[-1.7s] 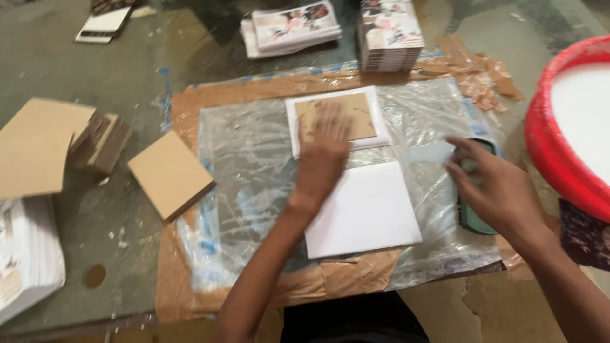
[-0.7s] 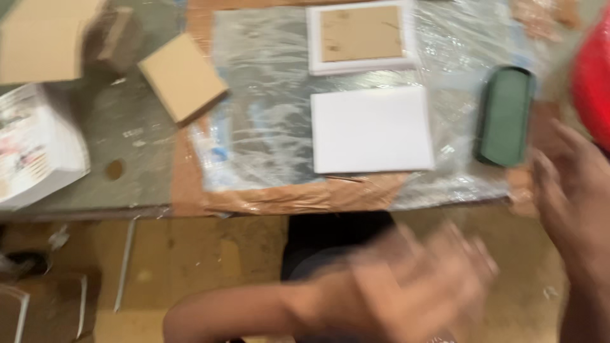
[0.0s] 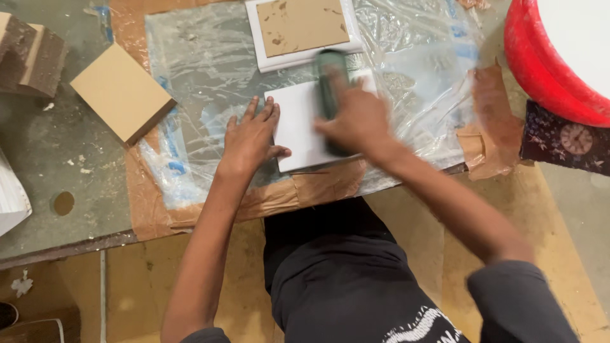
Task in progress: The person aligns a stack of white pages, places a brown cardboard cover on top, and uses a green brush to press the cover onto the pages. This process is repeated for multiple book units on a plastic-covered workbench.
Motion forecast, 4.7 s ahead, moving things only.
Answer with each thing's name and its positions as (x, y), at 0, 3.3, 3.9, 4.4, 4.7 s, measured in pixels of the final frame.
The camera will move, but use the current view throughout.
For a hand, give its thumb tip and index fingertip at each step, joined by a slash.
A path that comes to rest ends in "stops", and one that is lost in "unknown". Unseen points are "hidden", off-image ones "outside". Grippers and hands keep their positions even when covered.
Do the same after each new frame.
green brush: (335, 101) (444, 92) stops
brown cardboard cover: (121, 91) hidden hidden (252, 129) (351, 128)
right hand: (326, 127)/(342, 73) (398, 194)/(408, 211) (419, 191)/(428, 209) (445, 199)/(451, 213) (436, 199)/(427, 210)

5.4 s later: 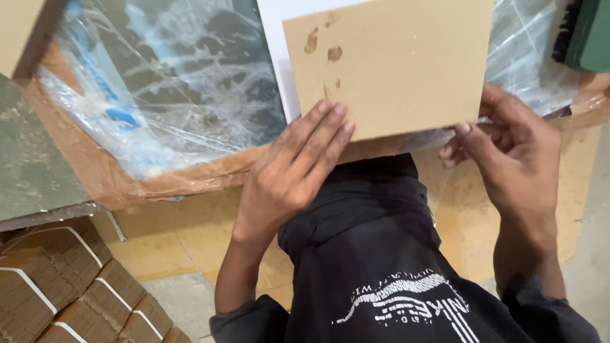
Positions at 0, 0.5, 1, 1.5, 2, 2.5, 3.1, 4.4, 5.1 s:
brown cardboard cover: (389, 67) (367, 47) (365, 43) (362, 35) (366, 28) (363, 49) (360, 51) outside outside
white paper sheet: (278, 48) (278, 48) (278, 48) (278, 48) (278, 48) (278, 48) (390, 42) outside outside
left hand: (328, 147)/(348, 121) (323, 122)/(344, 77) (326, 116)/(345, 73) (322, 107)/(344, 70) (314, 41)/outside (311, 37)/outside (317, 58)/(289, 13) (323, 19)/outside outside
right hand: (462, 124)/(465, 84) (446, 76)/(458, 25) (446, 62)/(455, 15) (451, 57)/(457, 12) (442, 45)/(451, 20) (390, 88)/(398, 48) (388, 90)/(396, 50) (458, 82)/(464, 49) (534, 90)/(544, 53)

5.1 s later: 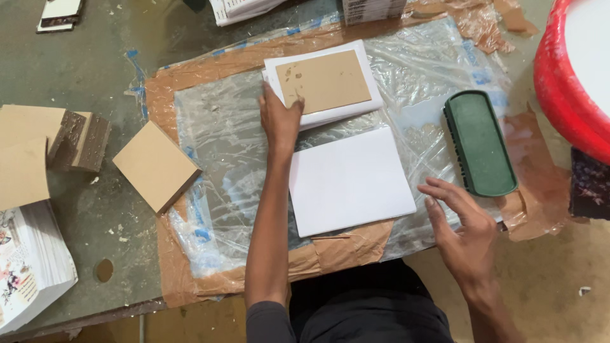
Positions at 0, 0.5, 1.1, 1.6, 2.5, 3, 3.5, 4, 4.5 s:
green brush: (480, 143) (480, 143) (464, 146) (322, 182) (286, 197) (438, 112) (463, 128) stops
brown cardboard cover: (155, 166) (155, 166) (155, 166) (155, 166) (155, 166) (155, 166) (155, 166) (139, 148) (207, 158)
stack of white pages: (352, 182) (340, 185) (341, 183) (341, 183) (341, 183) (341, 183) (340, 182) (339, 171) (339, 171)
left hand: (297, 98)/(252, 77) (294, 197)/(267, 171) (304, 226)/(289, 171) (303, 226)/(291, 172) (421, 208)/(408, 177) (304, 232)/(291, 207) (288, 199)/(278, 177) (179, 144)/(157, 157) (210, 176)/(206, 155)
right hand: (429, 201)/(426, 181) (391, 190)/(398, 155) (436, 164)/(465, 129) (315, 197)/(321, 147) (262, 217)/(277, 163) (401, 147)/(424, 104) (380, 169)/(387, 139) (395, 190)/(401, 153) (398, 190)/(395, 161)

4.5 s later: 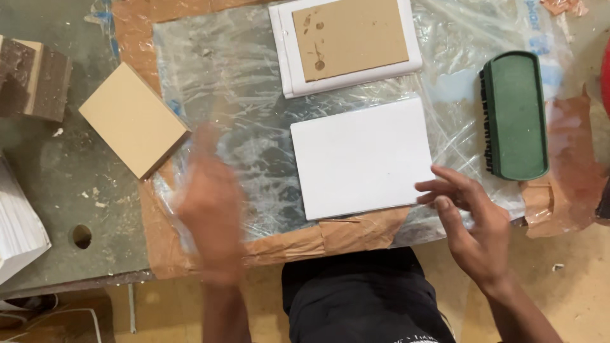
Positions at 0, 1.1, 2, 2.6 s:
brown cardboard cover: (212, 143) (364, 162) (357, 166) (358, 165)
left hand: (216, 168)/(211, 143) (333, 212)/(340, 184) (310, 180)/(289, 155) (314, 154)/(289, 132)
right hand: (440, 198)/(440, 164) (420, 175)/(416, 151) (361, 195)/(357, 169) (361, 194)/(358, 168)

